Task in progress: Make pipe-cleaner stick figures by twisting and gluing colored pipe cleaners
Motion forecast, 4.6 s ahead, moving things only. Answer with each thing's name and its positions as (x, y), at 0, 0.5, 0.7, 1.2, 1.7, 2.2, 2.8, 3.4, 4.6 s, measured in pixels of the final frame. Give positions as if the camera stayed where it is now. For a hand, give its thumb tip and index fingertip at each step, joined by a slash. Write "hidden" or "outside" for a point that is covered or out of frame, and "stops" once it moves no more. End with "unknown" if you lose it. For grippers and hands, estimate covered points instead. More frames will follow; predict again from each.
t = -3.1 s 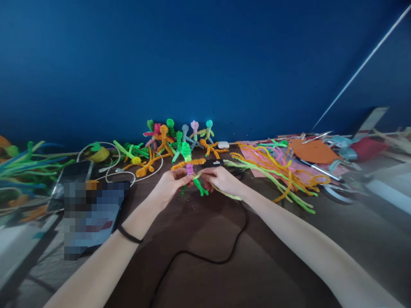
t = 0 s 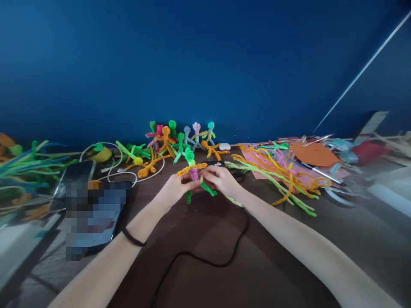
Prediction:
multicolored pipe-cleaner stick figure: (194, 173) (195, 172) (195, 172) (195, 170) (190, 170) (187, 168) (185, 168) (190, 170) (184, 165)
pale yellow-green pipe cleaner: (225, 194) (221, 191) (202, 178) (218, 196) (214, 201) (210, 198) (213, 209) (215, 193) (195, 183)
left hand: (204, 183)/(204, 176) (202, 181)/(200, 179) (202, 181)/(201, 176) (203, 180)/(201, 174) (200, 179)/(194, 176) (197, 177)/(193, 174) (195, 174)/(192, 171) (193, 179)/(194, 176) (193, 173)/(190, 170)
right hand: (202, 174)/(203, 179) (200, 181)/(202, 181) (200, 180)/(203, 181) (203, 178)/(206, 181) (200, 179)/(201, 184) (195, 180)/(181, 189) (192, 182)/(179, 192) (197, 180)/(200, 189) (190, 191)/(193, 199)

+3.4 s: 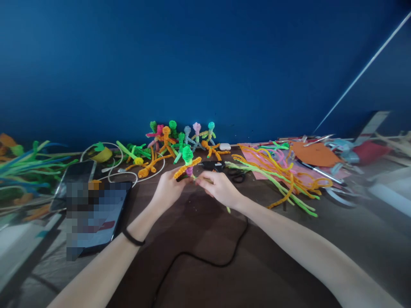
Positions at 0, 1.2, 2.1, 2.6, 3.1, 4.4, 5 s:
multicolored pipe-cleaner stick figure: (189, 170) (184, 165) (196, 177) (192, 172) (185, 165) (186, 163) (184, 165)
pale yellow-green pipe cleaner: (215, 193) (195, 183) (196, 186) (201, 181) (195, 177) (196, 174) (190, 177)
left hand: (193, 179)/(194, 176) (193, 173)/(190, 170) (191, 185)/(197, 183) (200, 182)/(199, 178) (194, 173)/(193, 172) (196, 173)/(195, 172) (184, 172)/(186, 169)
right hand: (197, 180)/(200, 189) (190, 191)/(193, 199) (193, 189)/(197, 203) (202, 172)/(208, 186) (196, 183)/(198, 199) (196, 181)/(195, 197) (193, 184)/(199, 198)

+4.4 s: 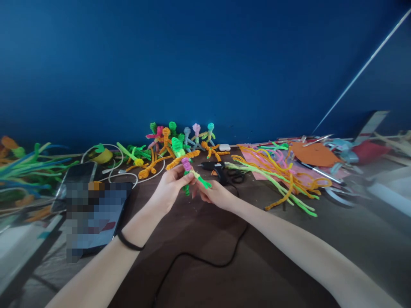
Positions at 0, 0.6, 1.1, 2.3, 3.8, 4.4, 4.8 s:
pale yellow-green pipe cleaner: (195, 175) (190, 178) (197, 178) (194, 178) (190, 182) (188, 179) (195, 179)
left hand: (196, 174)/(194, 173) (184, 173)/(186, 170) (194, 176)/(194, 173) (187, 173)/(189, 167) (191, 176)/(190, 176) (187, 177)/(187, 178) (193, 178)/(190, 178)
right hand: (196, 182)/(195, 198) (193, 185)/(199, 198) (202, 171)/(210, 181) (200, 174)/(202, 187) (187, 191)/(193, 202) (191, 187)/(191, 197) (201, 176)/(202, 185)

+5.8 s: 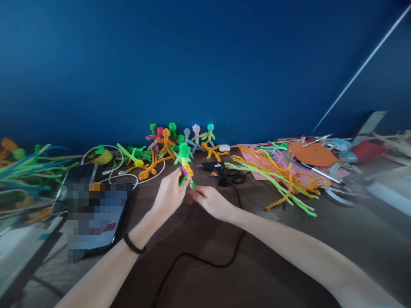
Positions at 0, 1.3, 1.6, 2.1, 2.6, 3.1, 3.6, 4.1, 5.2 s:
multicolored pipe-cleaner stick figure: (185, 170) (179, 165) (176, 167) (181, 169) (179, 168) (174, 163) (182, 169) (177, 164) (179, 167)
left hand: (188, 179)/(189, 178) (198, 180)/(193, 175) (191, 176)/(188, 175) (188, 179)/(189, 181) (194, 184)/(190, 184) (191, 175)/(188, 176) (187, 182)/(188, 182) (195, 181)/(190, 178) (195, 185)/(190, 182)
right hand: (190, 192)/(191, 204) (194, 182)/(196, 190) (190, 186)/(191, 199) (195, 186)/(197, 195) (196, 182)/(203, 189) (191, 187)/(190, 198) (196, 186)/(198, 192) (195, 182)/(195, 196) (197, 183)/(200, 187)

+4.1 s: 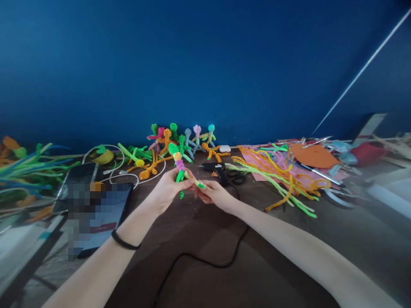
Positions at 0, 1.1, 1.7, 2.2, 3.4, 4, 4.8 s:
multicolored pipe-cleaner stick figure: (180, 164) (181, 167) (179, 167) (188, 173) (189, 174) (187, 172) (188, 167)
left hand: (198, 180)/(192, 178) (197, 184)/(192, 182) (192, 177)/(191, 176) (193, 185)/(193, 186) (191, 182)/(192, 184) (199, 189)/(196, 187) (199, 181)/(196, 179)
right hand: (197, 182)/(196, 195) (199, 183)/(202, 187) (191, 188)/(191, 197) (199, 185)/(199, 193) (196, 191)/(196, 200) (200, 182)/(202, 188) (197, 180)/(201, 189)

